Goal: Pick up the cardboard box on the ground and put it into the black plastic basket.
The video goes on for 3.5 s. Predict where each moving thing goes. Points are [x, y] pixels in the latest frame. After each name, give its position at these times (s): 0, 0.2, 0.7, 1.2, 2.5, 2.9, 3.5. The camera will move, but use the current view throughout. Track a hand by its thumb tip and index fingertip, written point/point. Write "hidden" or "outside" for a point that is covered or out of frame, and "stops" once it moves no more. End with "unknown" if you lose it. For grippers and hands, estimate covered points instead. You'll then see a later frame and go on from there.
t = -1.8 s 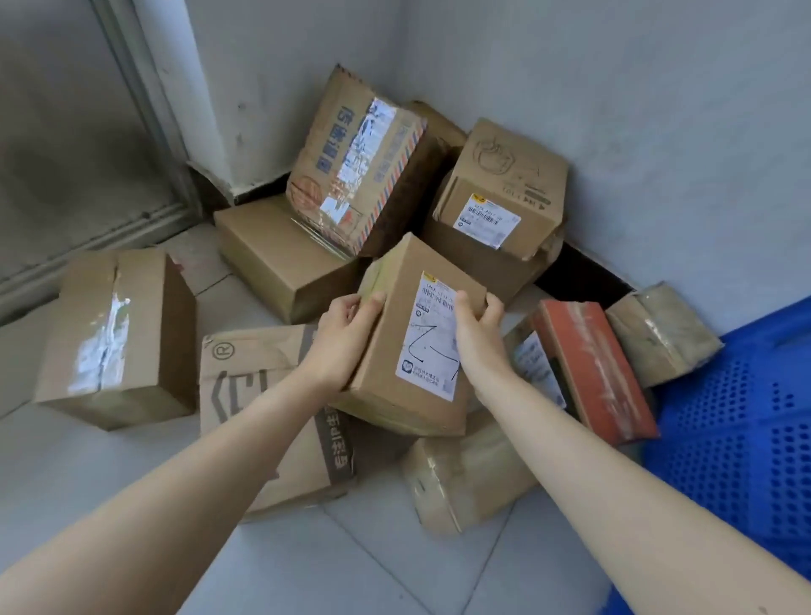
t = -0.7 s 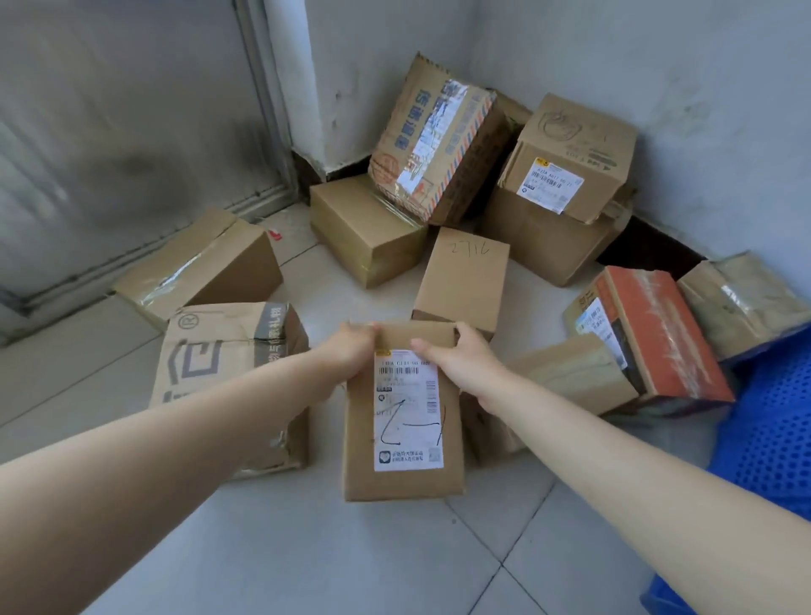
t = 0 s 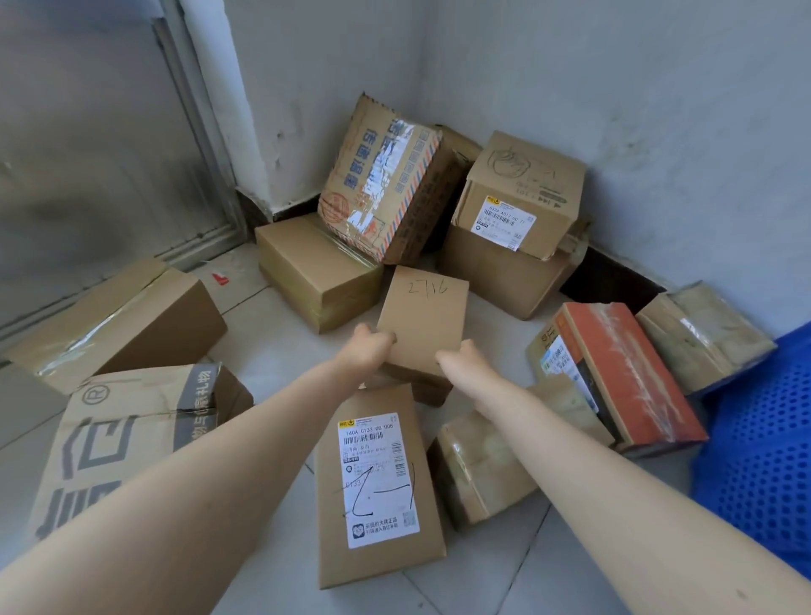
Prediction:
cardboard box with scribbled white label: [376, 482] [376, 482] [376, 482] [376, 482] [376, 482] [356, 492] [374, 412]
small cardboard box with white label and handwritten number: [422, 327] [423, 315] [428, 311] [441, 321] [342, 422] [341, 415] [379, 222]
left hand: [391, 337]/[372, 328] [387, 303]/[380, 281] [447, 314]/[371, 240] [435, 261]/[375, 223] [312, 382]/[318, 412] [319, 342]/[345, 390] [330, 189]/[378, 253]
right hand: [439, 359]/[455, 348] [457, 327]/[473, 335] [475, 287]/[454, 302] [495, 291]/[471, 302] [420, 372]/[379, 415] [397, 362]/[366, 400] [443, 232]/[383, 255]

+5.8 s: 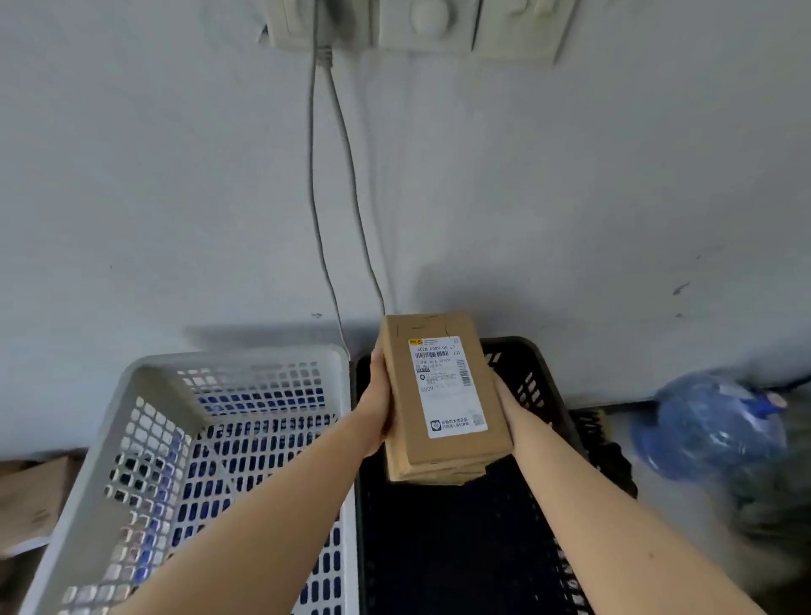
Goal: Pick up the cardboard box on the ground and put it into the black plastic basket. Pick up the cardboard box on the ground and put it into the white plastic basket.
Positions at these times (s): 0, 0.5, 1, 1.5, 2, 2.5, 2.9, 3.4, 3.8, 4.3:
cardboard box with scribbled white label: [437, 477] [421, 455] [410, 439] [410, 439] [410, 439] [410, 439] hidden hidden hidden hidden
small cardboard box with white label and handwritten number: [442, 393] [440, 421] [489, 429] [486, 452] [481, 448] [481, 448] hidden hidden hidden hidden
left hand: [377, 348]/[422, 383] [379, 381]/[388, 414] [467, 423]/[458, 407] [470, 443]/[456, 423] [413, 425]/[423, 416] outside outside outside outside outside
right hand: [466, 365]/[456, 385] [478, 376]/[450, 398] [500, 403]/[502, 379] [498, 443]/[512, 400] [444, 427]/[439, 412] [25, 533]/[41, 519] outside outside outside outside

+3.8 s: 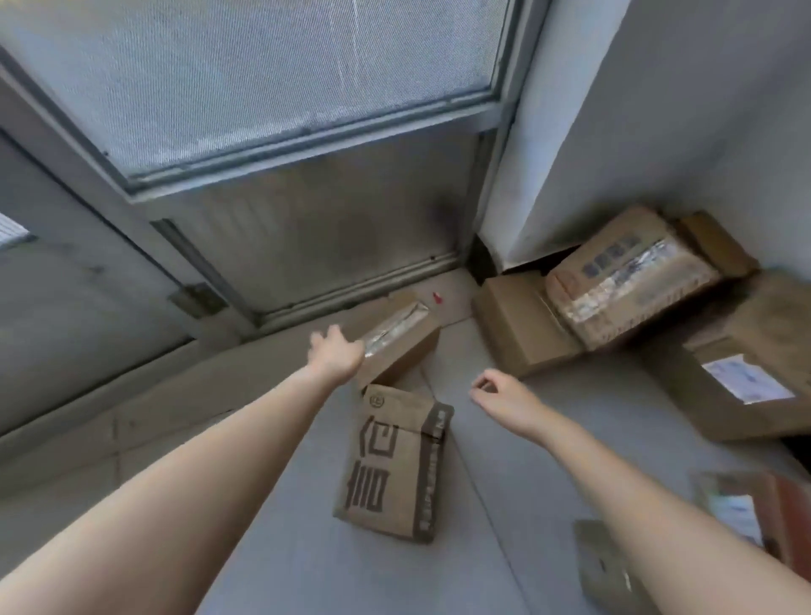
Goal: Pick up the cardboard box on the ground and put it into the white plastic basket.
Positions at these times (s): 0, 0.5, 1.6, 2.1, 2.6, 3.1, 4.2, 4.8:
plain cardboard box with clear tape: [390, 337] [419, 348] [443, 342] [435, 353] [418, 362] [442, 399] [414, 391] [414, 391]
printed cardboard box with blue sticker: [395, 462] [395, 462] [395, 462] [395, 462] [395, 462] [395, 462] [523, 499] [504, 508]
left hand: [356, 341]/[339, 331] [398, 330]/[388, 329] [410, 326]/[395, 318] [406, 319]/[391, 313] [397, 332]/[412, 318] [428, 393]/[442, 395] [486, 478]/[500, 438] [500, 494]/[482, 488]
right hand: [470, 394]/[474, 400] [427, 338]/[430, 345] [475, 317]/[450, 323] [473, 332]/[457, 337] [447, 339]/[445, 341] [477, 405]/[486, 410] [593, 431]/[575, 439] [572, 413]/[562, 433]

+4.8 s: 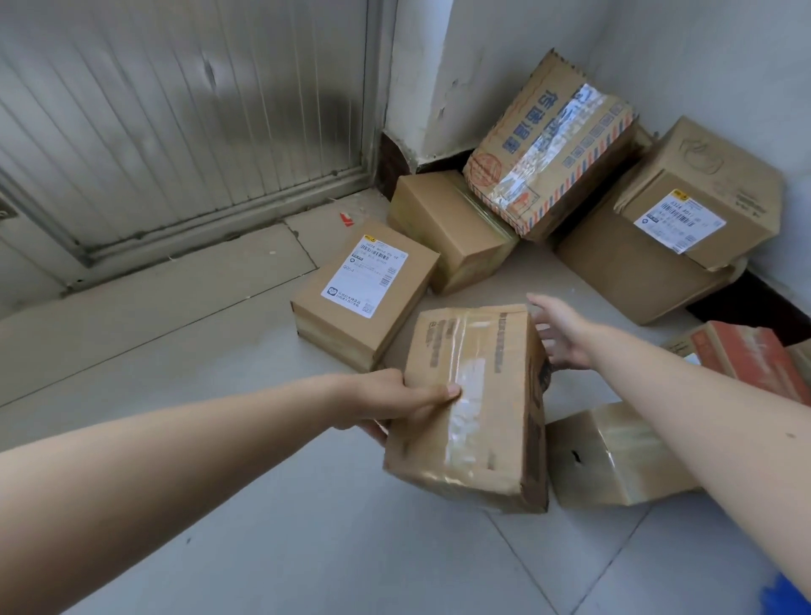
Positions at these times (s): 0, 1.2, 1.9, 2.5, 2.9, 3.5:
plain cardboard box with clear tape: [365, 292] [365, 292] [365, 292] [365, 292] [312, 241] [324, 117]
printed cardboard box with blue sticker: [469, 403] [425, 335] [407, 331] stops
left hand: [461, 386]/[435, 400] [388, 276]/[373, 317] [392, 299]/[388, 297] [317, 247]/[317, 239] [268, 253]/[258, 259] [257, 143]/[264, 160]
right hand: [522, 300]/[513, 331] [471, 275]/[452, 287] [466, 273]/[440, 320] [458, 239]/[460, 249] [384, 225]/[388, 240] [437, 102]/[426, 120]

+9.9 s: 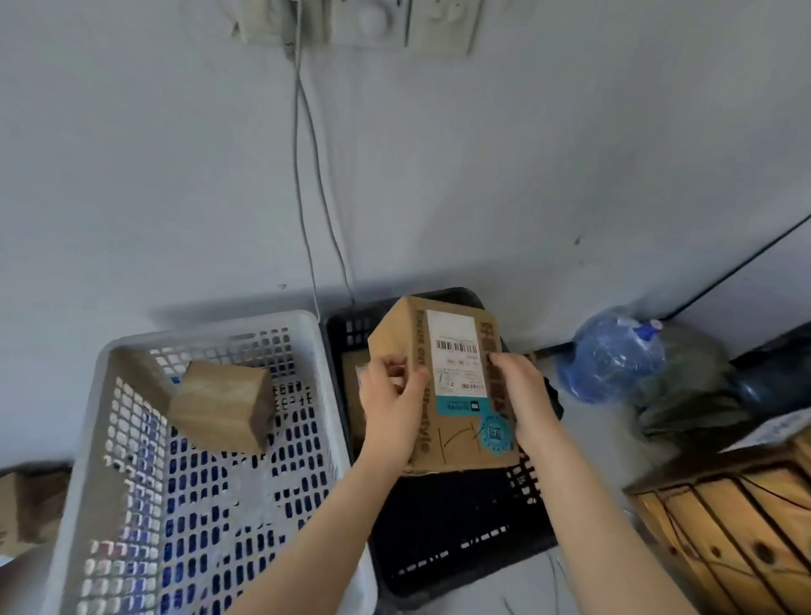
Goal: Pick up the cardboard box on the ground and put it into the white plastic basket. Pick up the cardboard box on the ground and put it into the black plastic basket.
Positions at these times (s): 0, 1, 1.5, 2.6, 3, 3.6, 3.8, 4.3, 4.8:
printed cardboard box with blue sticker: [444, 384] [434, 353] [407, 350] [286, 500] hidden hidden hidden hidden hidden
left hand: [427, 363]/[411, 358] [404, 367]/[360, 352] [379, 377]/[358, 356] outside outside outside outside outside outside
right hand: [490, 355]/[482, 362] [458, 375]/[485, 363] [424, 382]/[423, 378] outside outside outside outside outside outside

